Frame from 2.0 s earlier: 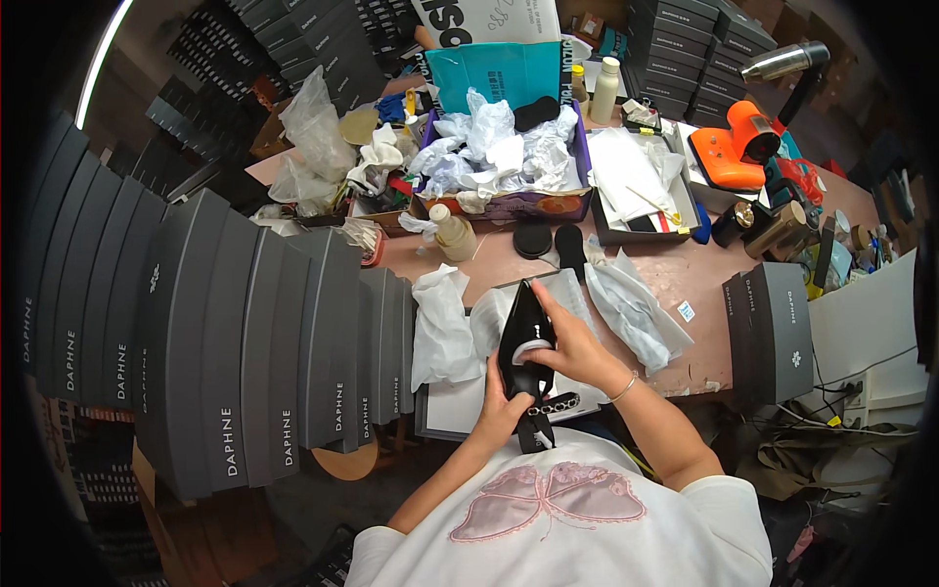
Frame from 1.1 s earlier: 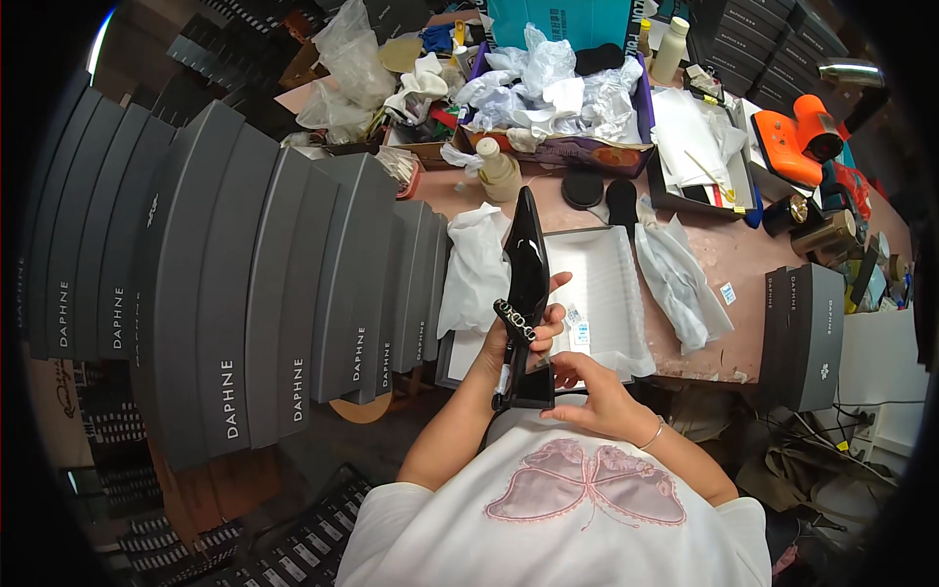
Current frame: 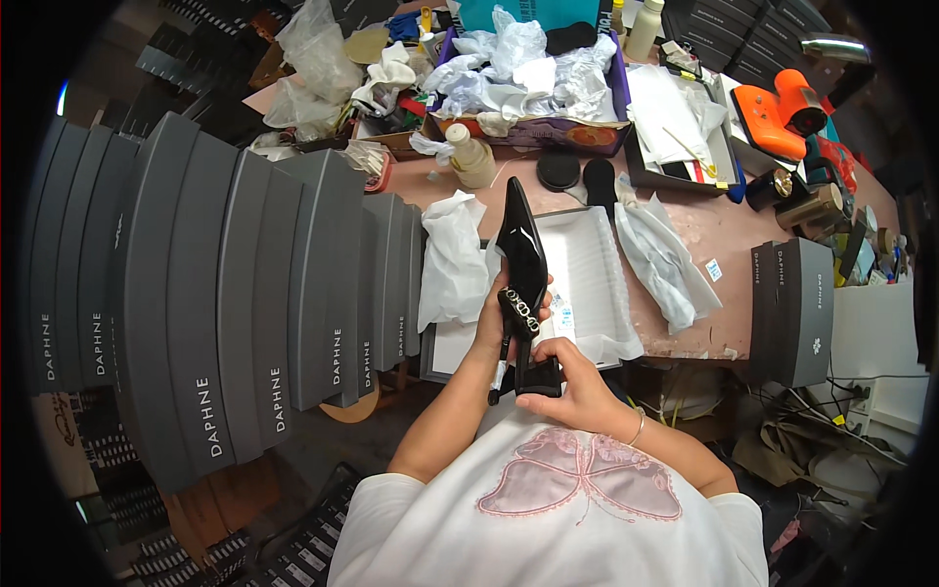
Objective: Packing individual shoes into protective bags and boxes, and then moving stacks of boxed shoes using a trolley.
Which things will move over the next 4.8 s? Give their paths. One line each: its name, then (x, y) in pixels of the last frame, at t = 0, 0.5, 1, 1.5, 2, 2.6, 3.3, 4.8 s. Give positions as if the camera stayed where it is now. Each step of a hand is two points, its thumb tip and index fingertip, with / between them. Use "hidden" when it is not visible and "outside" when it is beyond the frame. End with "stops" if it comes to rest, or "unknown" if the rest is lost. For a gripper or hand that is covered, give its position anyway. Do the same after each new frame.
black pointed slingback shoe with chain: (524, 293) (533, 299) (541, 297) (529, 295) (544, 296) (564, 304) (582, 304) (531, 265)
white translucent shoe bag: (663, 264) (663, 264) (663, 264) (663, 264) (663, 264) (663, 264) (663, 264) (631, 242)
left hand: (499, 260)/(544, 268) (510, 278)/(534, 250) (510, 268)/(546, 269) (507, 270)/(530, 247) (515, 268)/(546, 248) (474, 249)/(518, 241) (481, 262)/(514, 272) (622, 338)/(577, 286)
right hand: (524, 403)/(540, 360) (557, 362)/(553, 359) (553, 391)/(555, 352) (546, 401)/(550, 355) (536, 406)/(547, 365) (640, 314)/(587, 316) (653, 319)/(599, 323) (647, 284)/(637, 265)

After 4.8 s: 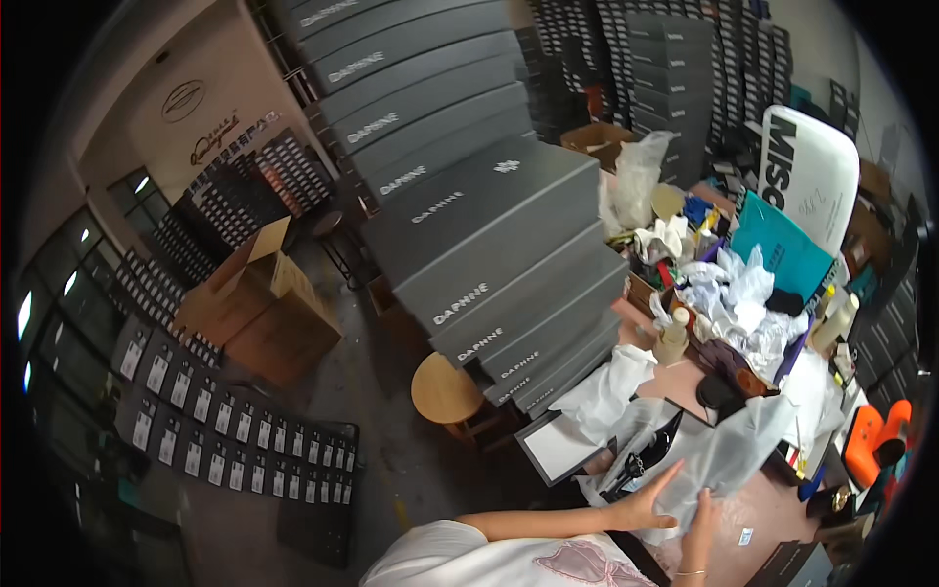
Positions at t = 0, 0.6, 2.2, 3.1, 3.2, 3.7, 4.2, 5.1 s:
black pointed slingback shoe with chain: (726, 455) (605, 458) (681, 473) (622, 459) (625, 470) (612, 461) (622, 480) (604, 494)
white translucent shoe bag: (722, 459) (606, 461) (640, 374) (622, 382) stops
white toe insert: hidden hidden (686, 463) (637, 434) (643, 441) (686, 443) hidden hidden
left hand: (668, 511)/(672, 459) (558, 475)/(575, 465) (644, 387)/(654, 358) (619, 477)/(630, 468) (623, 490)/(635, 470) (608, 472)/(619, 476) (628, 499)/(632, 481) (606, 412)/(610, 407)
right hand: (707, 497)/(711, 483) (617, 481)/(619, 481) (663, 519)/(703, 493) (638, 445)/(644, 440) (644, 450)/(649, 445) (684, 456)/(690, 451) (643, 465)/(640, 459) (580, 454)/(597, 450)

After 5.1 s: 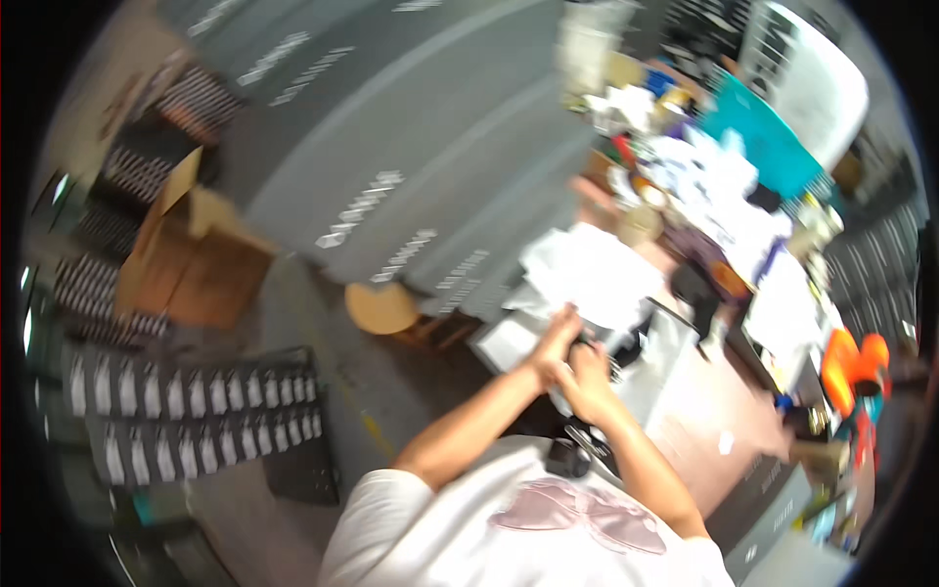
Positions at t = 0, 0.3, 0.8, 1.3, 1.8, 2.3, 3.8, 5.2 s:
black pointed slingback shoe with chain: (578, 411) (566, 405) (581, 402) (592, 384) (588, 372) (588, 374) (578, 374) (638, 392)
white toe insert: hidden (661, 365) (661, 365) (657, 349) (635, 358) hidden (592, 349) (651, 373)
left hand: (573, 314)/(576, 305) (577, 322)/(571, 304) (612, 333)/(609, 313) (588, 402)/(603, 377) (586, 398)/(591, 356) (586, 403)/(594, 359) (575, 397)/(580, 362) (623, 420)/(636, 386)
right hand: (548, 368)/(566, 358) (549, 373)/(571, 376) (566, 399)/(586, 372) (645, 357)/(649, 359) (640, 381)/(649, 375) (604, 360)/(609, 351) (631, 352)/(638, 321) (660, 371)/(686, 353)

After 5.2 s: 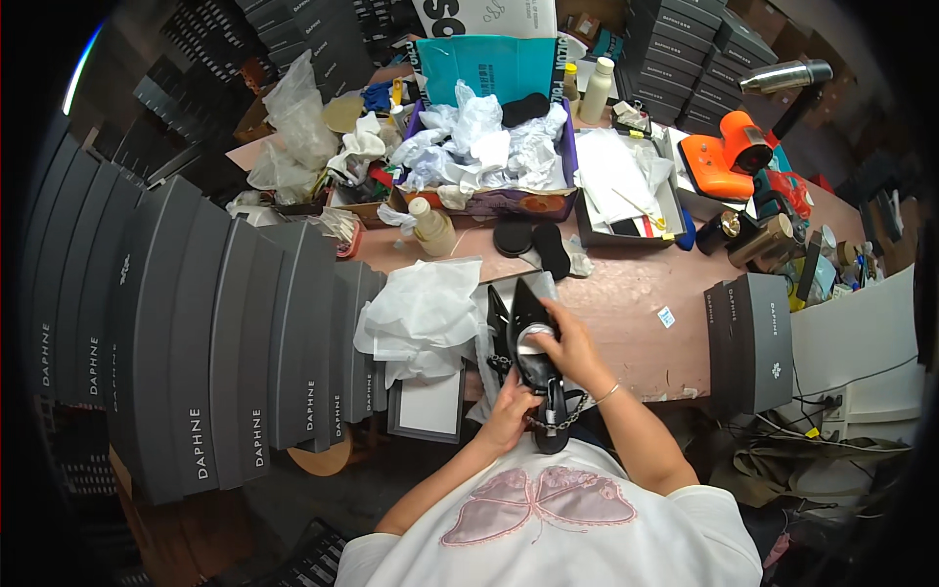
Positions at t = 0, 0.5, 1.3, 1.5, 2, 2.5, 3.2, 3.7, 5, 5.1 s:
black pointed slingback shoe with chain: (497, 335) (497, 335) (497, 335) (530, 343) (565, 345) (545, 343) (482, 297) (445, 299) (514, 399) (522, 395)
black pointed slingback shoe with chain: (540, 360) (612, 346) (611, 340) (609, 339) (592, 338) (576, 336) (607, 338) (623, 339) stops
white toe insert: (536, 338) (611, 330) (611, 329) (609, 330) hidden hidden hidden hidden hidden hidden
black polishing cloth: (550, 249) (550, 249) (550, 249) (550, 249) (550, 249) (550, 249) (545, 242) (525, 358) (602, 287) (601, 285)
left hand: (538, 398)/(531, 360) (504, 395)/(490, 379) (518, 371)/(497, 353) (534, 371)/(514, 366) (532, 375)/(556, 367) (516, 372)/(543, 364) (499, 341)/(494, 330) (488, 310)/(477, 306) (548, 394)/(537, 379) (539, 375)/(510, 359)
right hand: (533, 336)/(544, 302) (648, 333)/(650, 325) (608, 385)/(637, 352) (605, 383)/(634, 350) (620, 382)/(594, 358) (599, 387)/(590, 350) (542, 260)/(551, 233) (549, 382)/(528, 357) (610, 272)/(610, 263) (622, 283)/(617, 262)

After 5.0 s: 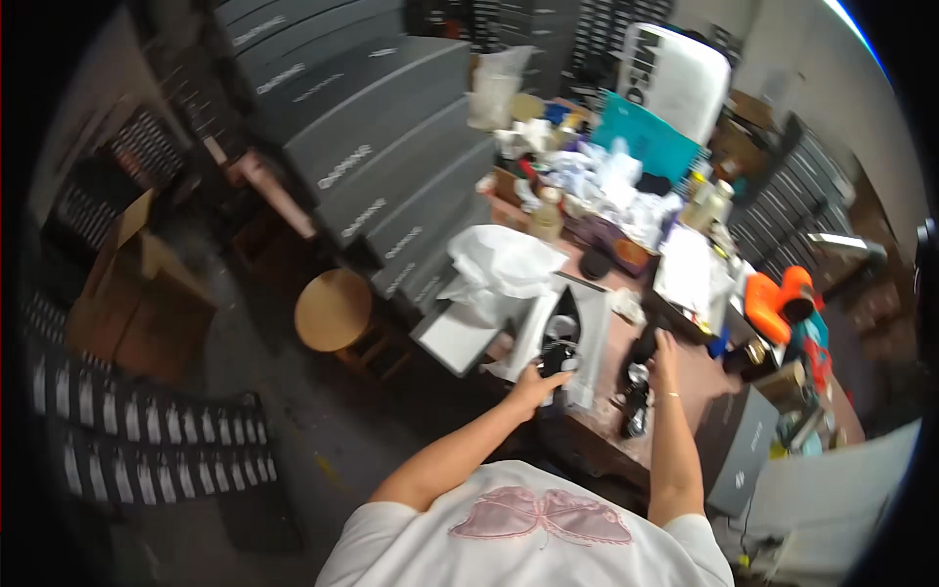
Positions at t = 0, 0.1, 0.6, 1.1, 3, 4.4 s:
black pointed slingback shoe with chain: (559, 345) (564, 348) (541, 363) hidden hidden hidden
left hand: (571, 377)/(566, 365) (575, 357)/(554, 341) (389, 449)/(386, 448) (247, 395)/(250, 393) (136, 239)/(129, 246) (157, 220)/(157, 223)
right hand: (658, 336)/(659, 332) (661, 350)/(667, 329) (426, 407)/(421, 407) (268, 384)/(271, 389) (205, 189)/(209, 192) (219, 169)/(225, 166)

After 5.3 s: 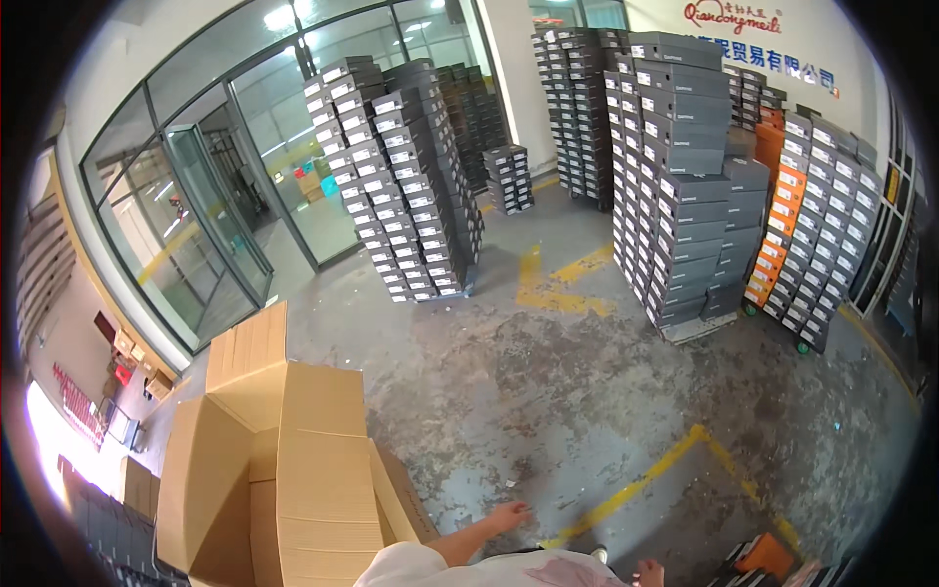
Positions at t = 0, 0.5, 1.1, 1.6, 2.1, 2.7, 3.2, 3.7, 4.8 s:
left hand: (525, 515)/(518, 508) (417, 373)/(399, 350) (337, 133)/(320, 120) (340, 84)/(323, 75) (338, 67)/(323, 62) (332, 84)/(324, 82) (506, 258)/(509, 258) (630, 292)/(635, 296) (788, 353)/(784, 357)
right hand: (636, 558)/(635, 559) (604, 455)/(604, 458) (578, 364)/(580, 365) (516, 260)/(519, 265) (521, 299)/(523, 298) (504, 278)/(507, 285) (569, 326)/(573, 323) (613, 380)/(610, 390) (817, 427)/(814, 434)

